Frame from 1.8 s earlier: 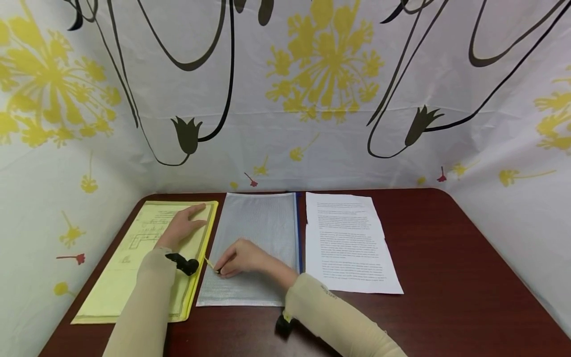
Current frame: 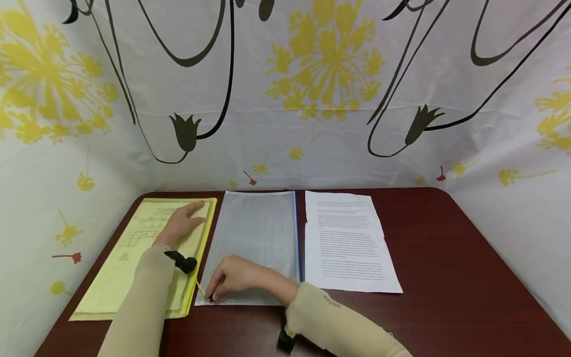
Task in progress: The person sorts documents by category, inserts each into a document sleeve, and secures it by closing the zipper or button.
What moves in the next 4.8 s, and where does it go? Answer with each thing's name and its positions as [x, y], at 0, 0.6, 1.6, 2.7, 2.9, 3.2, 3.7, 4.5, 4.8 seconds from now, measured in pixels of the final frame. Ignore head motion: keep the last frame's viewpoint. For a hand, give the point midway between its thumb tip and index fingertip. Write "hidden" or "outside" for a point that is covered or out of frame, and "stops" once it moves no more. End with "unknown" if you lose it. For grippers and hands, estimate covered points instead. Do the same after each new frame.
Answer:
left hand: [210, 209] [210, 209] [209, 209] [210, 209] [212, 210] [212, 210] [213, 209] [240, 199] [252, 208]
right hand: [217, 298] [210, 319] [212, 308] [231, 292] [236, 289] [247, 282] [276, 264] [312, 246] [326, 242]

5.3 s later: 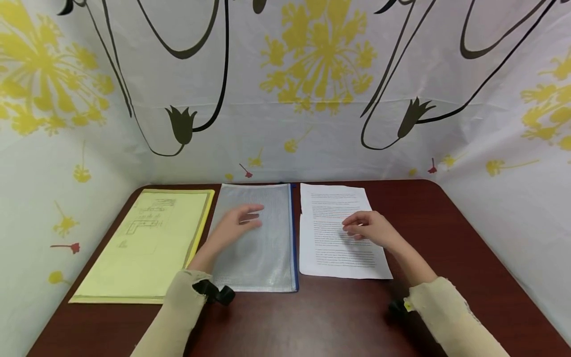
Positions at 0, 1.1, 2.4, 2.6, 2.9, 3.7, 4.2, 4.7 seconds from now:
white printed text document: [340, 229] [340, 229] [352, 214] [352, 227] [348, 232] [327, 225] [318, 227] [308, 232]
left hand: [268, 214] [299, 237] [285, 238] [284, 237] [285, 237] [290, 241] [293, 240] [294, 240]
right hand: [350, 227] [383, 232] [394, 220] [396, 226] [390, 228] [367, 219] [356, 224] [348, 223]

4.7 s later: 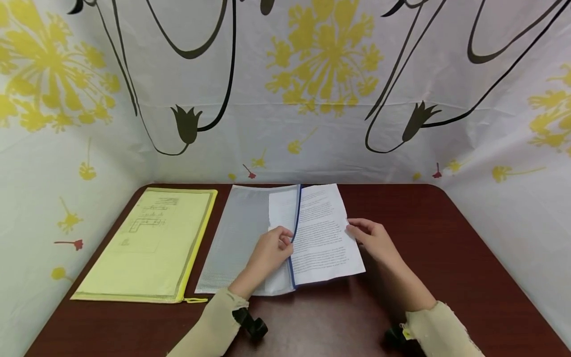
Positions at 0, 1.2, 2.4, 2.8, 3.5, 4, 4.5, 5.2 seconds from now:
white printed text document: [310, 234] [279, 233] [263, 238] stops
left hand: [296, 242] [301, 241] [306, 242] [305, 248] [305, 226] [308, 206] [305, 210] [305, 211]
right hand: [351, 225] [321, 229] [308, 237] [310, 237] [320, 213] [314, 194] stops

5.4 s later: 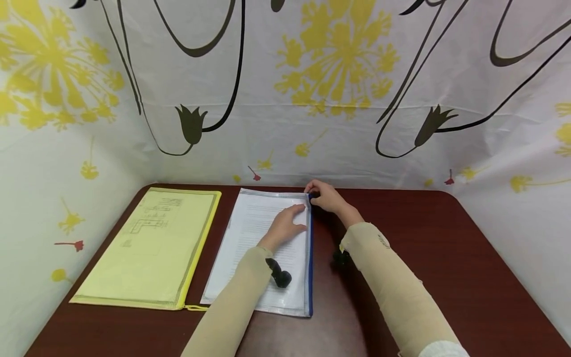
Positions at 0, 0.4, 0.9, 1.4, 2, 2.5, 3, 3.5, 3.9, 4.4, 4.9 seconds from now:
right hand: [314, 196] [321, 197] [325, 202] [326, 211] [334, 210] [331, 217] [331, 222] [331, 220] [329, 223] [332, 231] [334, 235]

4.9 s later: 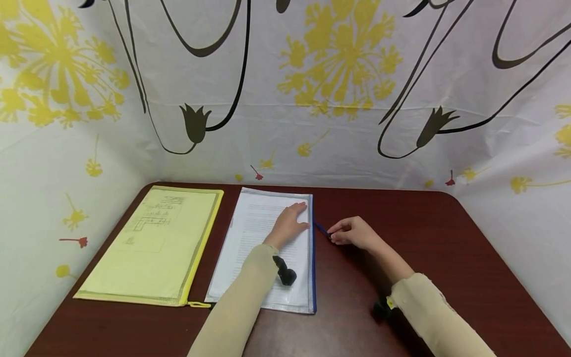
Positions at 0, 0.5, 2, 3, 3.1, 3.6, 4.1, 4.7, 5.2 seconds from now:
right hand: [336, 234] [336, 238] [338, 251] [341, 269] [341, 271] [341, 281] [342, 286] [347, 299] [351, 318]

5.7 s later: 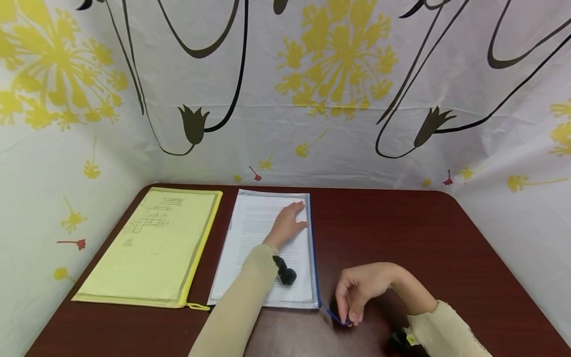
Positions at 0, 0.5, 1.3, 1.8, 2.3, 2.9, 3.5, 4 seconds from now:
right hand: [352, 321] [354, 317] [350, 302] [350, 298] [351, 296] [352, 294] [353, 291] [353, 288]

